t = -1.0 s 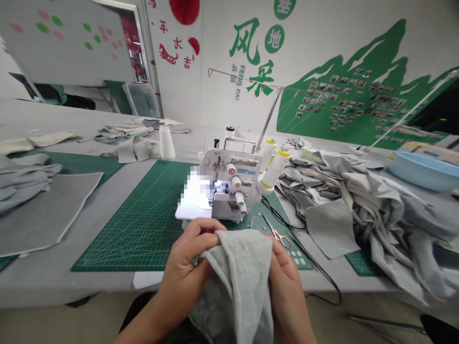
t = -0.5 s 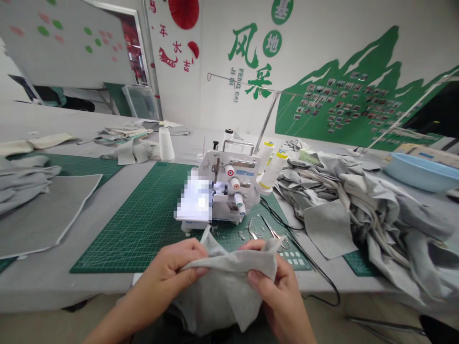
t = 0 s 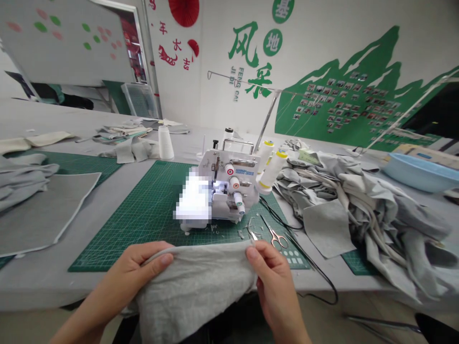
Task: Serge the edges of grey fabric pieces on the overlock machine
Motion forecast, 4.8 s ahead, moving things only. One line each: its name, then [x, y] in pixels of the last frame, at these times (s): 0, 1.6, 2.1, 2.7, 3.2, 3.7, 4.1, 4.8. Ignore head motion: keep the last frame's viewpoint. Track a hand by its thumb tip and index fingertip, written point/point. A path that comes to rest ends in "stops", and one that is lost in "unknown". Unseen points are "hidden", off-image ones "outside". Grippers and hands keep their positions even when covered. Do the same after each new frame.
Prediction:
grey fabric piece: [195, 287] [191, 282] [236, 310] [167, 287] [139, 251] stops
left hand: [174, 256]/[175, 265] [195, 256]/[192, 265] [202, 292]/[205, 295] [119, 243]/[121, 247] [192, 222]/[205, 207] [202, 227]/[213, 207] stops
right hand: [249, 248]/[246, 254] [223, 249]/[219, 269] unknown

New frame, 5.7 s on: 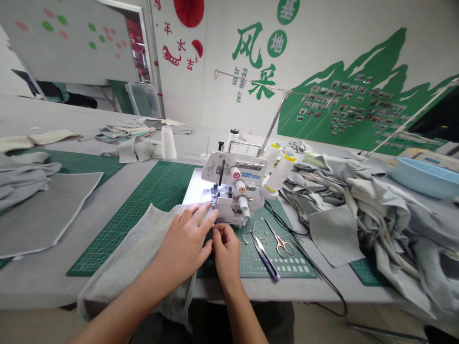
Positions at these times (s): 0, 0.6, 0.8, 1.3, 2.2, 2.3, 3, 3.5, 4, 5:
grey fabric piece: [142, 258] [143, 257] [143, 254] [143, 253] [144, 253] [144, 253] [144, 253] [145, 252] [148, 242] [152, 246]
left hand: [206, 235]/[219, 213] [207, 234]/[217, 210] [208, 240]/[218, 216] [206, 245]/[219, 223] [208, 245]/[218, 224] [207, 246]/[218, 224] [206, 243]/[219, 222] [207, 241]/[218, 220] [207, 234]/[218, 216] [205, 249]/[217, 226]
right hand: [216, 228]/[210, 232] [215, 229]/[210, 232] [215, 229]/[211, 229] [193, 245]/[198, 249] [199, 258]/[198, 263] [199, 257]/[199, 264] [202, 257]/[202, 268] [203, 256]/[202, 267] [208, 252]/[207, 249] [207, 255]/[200, 255]

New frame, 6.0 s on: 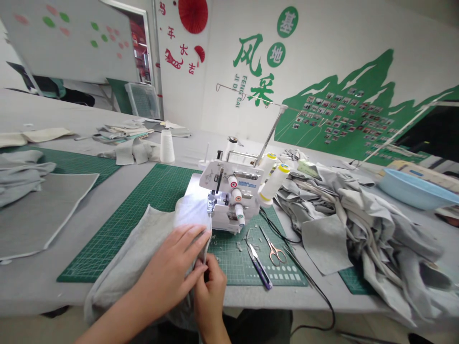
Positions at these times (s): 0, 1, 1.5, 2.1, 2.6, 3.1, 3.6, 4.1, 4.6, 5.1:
grey fabric piece: [147, 253] [149, 252] [149, 251] [150, 245] [155, 246] [154, 246] [155, 243] [158, 242] stops
left hand: [198, 259]/[211, 235] [199, 259]/[213, 234] [198, 252]/[213, 233] [201, 246]/[211, 228] [202, 260]/[212, 234] [205, 250]/[214, 230] [207, 243]/[215, 224] [206, 255]/[212, 230] [207, 247]/[215, 228] [214, 245]/[217, 224]
right hand: [199, 263]/[193, 268] [201, 265]/[200, 268] [199, 270]/[192, 276] [194, 273]/[197, 262] [188, 269]/[184, 282] [195, 273]/[201, 257] [184, 290]/[184, 284] [182, 273]/[176, 265] [182, 275]/[194, 254] [202, 250]/[190, 261]

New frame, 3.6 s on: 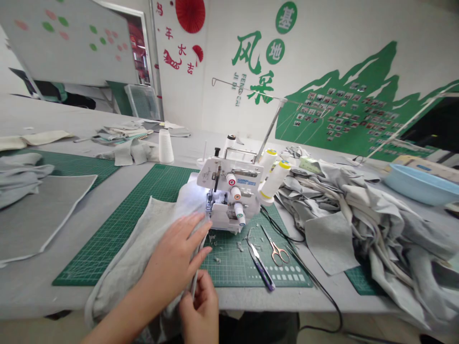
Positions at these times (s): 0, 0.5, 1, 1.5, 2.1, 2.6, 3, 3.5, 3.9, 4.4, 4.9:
grey fabric piece: [151, 245] [153, 243] [154, 242] [155, 240] [156, 238] [157, 236] [156, 234] [157, 231] [158, 229] [159, 228] [158, 225]
left hand: [205, 244]/[213, 224] [203, 256]/[210, 230] [204, 248]/[213, 227] [212, 246]/[215, 223] [202, 249]/[207, 224] [208, 242]/[211, 222] [211, 243]/[213, 220] [206, 249]/[211, 224] [204, 251]/[210, 227] [204, 245]/[212, 223] [205, 244]/[213, 222]
right hand: [181, 294]/[182, 287] [178, 276]/[173, 267] [179, 278]/[192, 256] [199, 251]/[187, 263] [193, 249]/[189, 266] [207, 246]/[197, 247] [198, 250]/[189, 249] [197, 253]/[181, 263] [191, 248]/[190, 250] [201, 253]/[194, 264] [204, 249]/[198, 262]

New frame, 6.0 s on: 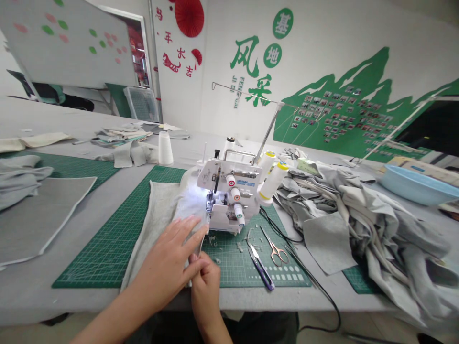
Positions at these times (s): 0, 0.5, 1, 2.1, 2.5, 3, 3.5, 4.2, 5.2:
grey fabric piece: [162, 222] [163, 219] [167, 222] [167, 219] [169, 215] [170, 212] [170, 209] [170, 205] [172, 203]
left hand: [200, 255]/[210, 228] [201, 252]/[209, 226] [201, 261]/[210, 232] [202, 265]/[211, 235] [199, 260]/[209, 234] [194, 251]/[204, 238] [191, 245]/[204, 233] [192, 238]/[206, 226] [198, 236]/[208, 216]
right hand: [192, 254]/[188, 274] [191, 254]/[186, 273] [192, 257]/[186, 268] [197, 249]/[190, 265] [200, 242]/[192, 258] [201, 236]/[194, 254] [204, 238]/[205, 226] [207, 242]/[211, 224] [208, 248]/[206, 236]

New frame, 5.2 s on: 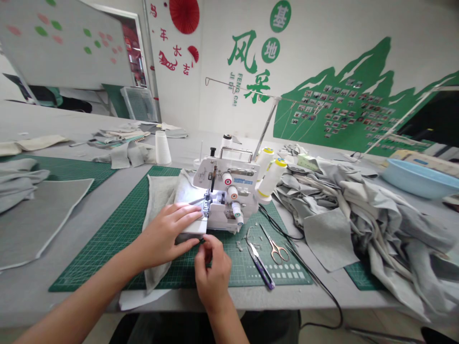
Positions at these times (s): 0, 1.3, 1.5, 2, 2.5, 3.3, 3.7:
grey fabric piece: [166, 204] [166, 217] [164, 217] [160, 223] [161, 229] [170, 244] [170, 244]
left hand: [194, 237]/[204, 216] [203, 236]/[209, 225] [207, 240]/[209, 228] [195, 243]/[201, 230] [197, 248]/[206, 226] [211, 153]/[222, 166] [211, 154]/[213, 160]
right hand: [205, 249]/[202, 237] [185, 257]/[187, 248] [179, 253]/[187, 246] [182, 258]/[184, 264] [177, 266]/[179, 285] stops

